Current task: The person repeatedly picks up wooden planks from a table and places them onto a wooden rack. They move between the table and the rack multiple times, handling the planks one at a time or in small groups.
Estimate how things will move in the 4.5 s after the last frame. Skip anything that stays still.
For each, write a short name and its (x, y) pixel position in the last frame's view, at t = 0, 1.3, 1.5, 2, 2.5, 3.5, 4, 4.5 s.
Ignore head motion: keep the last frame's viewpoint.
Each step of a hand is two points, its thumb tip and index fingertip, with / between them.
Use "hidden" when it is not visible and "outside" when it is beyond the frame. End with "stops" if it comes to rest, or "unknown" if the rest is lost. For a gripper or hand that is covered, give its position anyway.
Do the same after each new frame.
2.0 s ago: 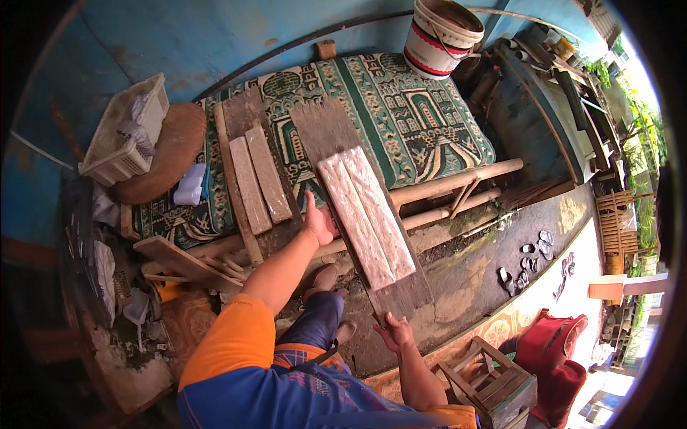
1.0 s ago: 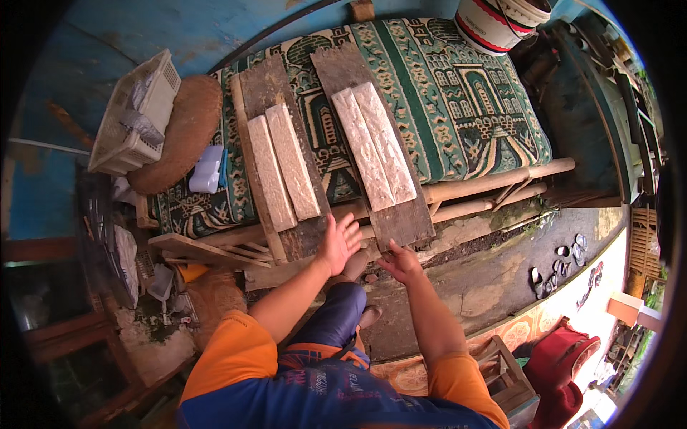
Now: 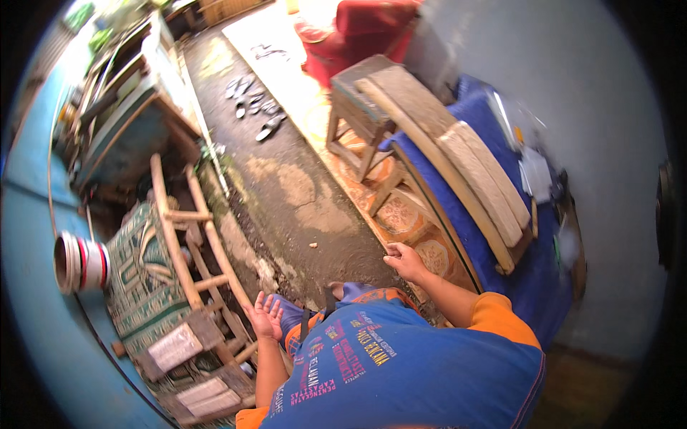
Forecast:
bamboo-edged wooden plank with two beige slabs: (456, 156) (456, 156) (456, 156) (453, 169) (459, 181) (510, 355) (524, 400) (539, 413)
left hand: (243, 303)/(263, 293) (327, 156)/(334, 167) (347, 141)/(352, 152) (381, 111)/(383, 118) (387, 103)/(394, 109) (552, 243)/(545, 252) (568, 336)/(562, 354) (561, 385)/(554, 398)
right hand: (386, 260)/(390, 247) (468, 177)/(482, 161) (490, 187)/(506, 177) (523, 255)/(515, 268) (514, 263)/(510, 270) outside outside outside

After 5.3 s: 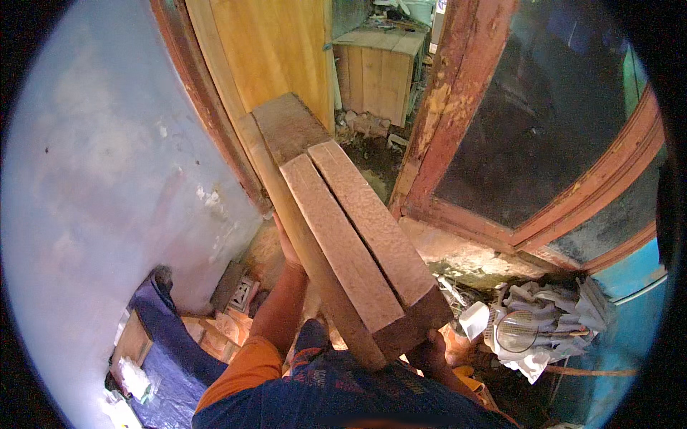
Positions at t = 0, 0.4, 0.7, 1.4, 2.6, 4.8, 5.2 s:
bamboo-edged wooden plank with two beige slabs: (338, 220) (334, 166) (325, 124) (359, 102) (369, 107) (483, 138) (502, 160)
left hand: (273, 214)/(301, 197) (282, 155)/(309, 144) (287, 112)/(315, 104) unknown
right hand: (428, 332)/(410, 318) (383, 294)/(379, 286) (348, 248)/(353, 241) (363, 176)/(359, 177) (337, 168)/(335, 167) (409, 164)/(424, 177) (439, 183)/(447, 190)

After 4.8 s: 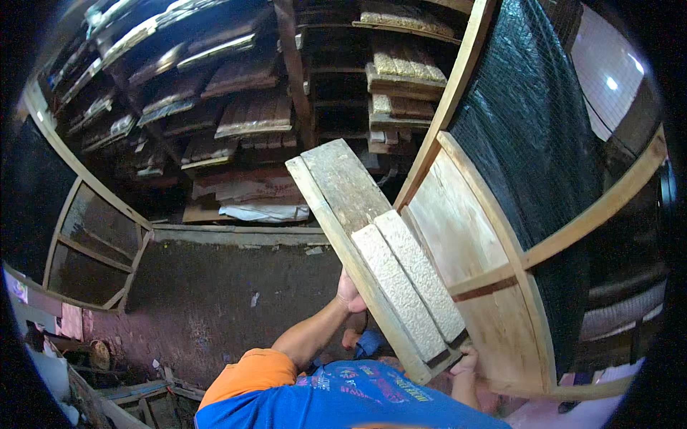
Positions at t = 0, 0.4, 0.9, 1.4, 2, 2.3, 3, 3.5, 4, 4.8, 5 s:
bamboo-edged wooden plank with two beige slabs: (378, 257) (388, 226) (370, 193) (348, 173) (341, 167) (339, 164) (340, 137) (344, 133) (343, 125) (345, 132) (345, 132)
left hand: (349, 255)/(381, 255) (364, 218)/(387, 220) (351, 185)/(371, 189) (330, 155)/(347, 161) (314, 166)/(333, 179) (291, 190)/(315, 199) (254, 241)/(270, 260) (245, 257)/(263, 276) (241, 260)/(259, 275) (248, 253)/(264, 266) (258, 254)/(271, 271)
right hand: (462, 350)/(457, 331) (455, 314)/(449, 304) (427, 287)/(419, 283) (381, 253)/(379, 251) (360, 231)/(356, 228) (354, 218)/(352, 217) (354, 173)/(352, 175) (354, 165)/(359, 172) (329, 149)/(341, 142) (390, 282)/(400, 279) (420, 294)/(429, 298)

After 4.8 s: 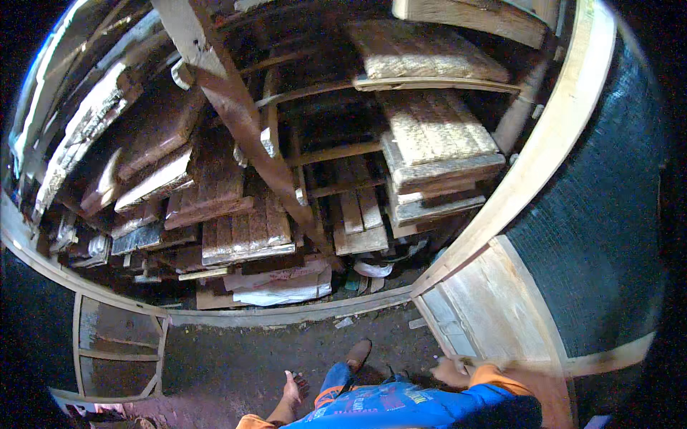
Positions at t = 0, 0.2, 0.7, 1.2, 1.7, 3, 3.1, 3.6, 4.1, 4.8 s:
left hand: (286, 369)/(304, 373) (296, 368)/(312, 375) (323, 376)/(330, 376) (324, 403)/(333, 410) (324, 385)/(330, 384) outside outside outside outside (86, 361)/(77, 360)
right hand: (428, 370)/(437, 361) (456, 377)/(465, 374) (488, 390)/(486, 393) (531, 409)/(525, 411) (565, 405)/(559, 406) (389, 346)/(392, 354) (361, 351)/(366, 358) (276, 355)/(283, 350) (217, 330)/(220, 329) (253, 356)/(252, 341)

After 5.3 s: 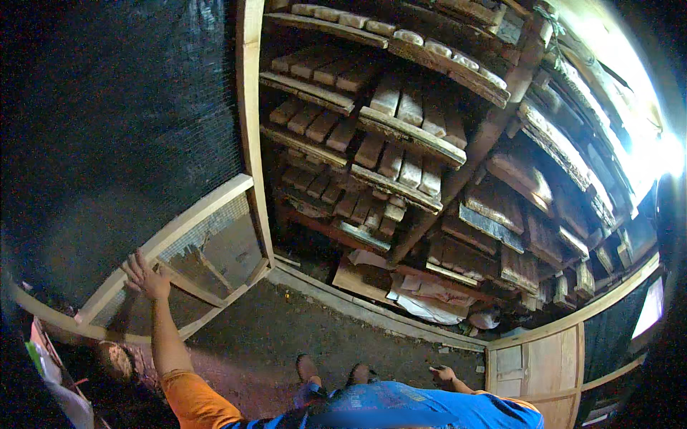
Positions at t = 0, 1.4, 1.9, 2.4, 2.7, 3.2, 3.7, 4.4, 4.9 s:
wood-framed mesh door with black plastic sheet: (145, 204) (171, 266) (203, 310) (255, 335) (311, 320) (410, 254) (458, 207) (461, 182) (491, 188)
left hand: (159, 268)/(137, 248) outside outside outside (397, 418)/(379, 413) (458, 343)/(447, 334) (491, 288)/(481, 269) (494, 270)/(482, 248) (502, 280)/(496, 255)
right hand: (427, 373)/(428, 369) (427, 408)/(427, 410) (443, 396)/(439, 401) (437, 412)/(434, 415) (445, 416)/(441, 417) outside (455, 426)/(450, 428) stops

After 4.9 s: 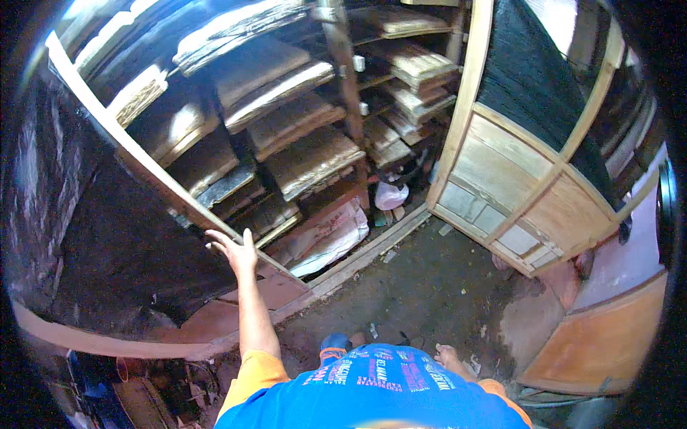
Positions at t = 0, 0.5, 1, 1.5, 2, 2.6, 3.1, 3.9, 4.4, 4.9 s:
wood-framed mesh door with black plastic sheet: (123, 231) (245, 283) hidden hidden hidden hidden hidden hidden hidden hidden
left hand: (249, 230)/(209, 230) (373, 310)/(359, 290) (421, 305)/(416, 294) (465, 257)/(463, 254) (474, 246)/(470, 251) (532, 249)/(526, 250) (551, 266)/(544, 262) (581, 252)/(574, 250) (583, 249)/(574, 248) (577, 231)/(570, 234)
right hand: (438, 344)/(438, 347) (465, 363)/(462, 367) (460, 385)/(455, 389) (489, 378)/(484, 383) (519, 355)/(514, 360) (538, 352)/(533, 356) (559, 338)/(555, 341) (594, 308)/(592, 311) (600, 275)/(599, 278) (599, 256)/(599, 259)

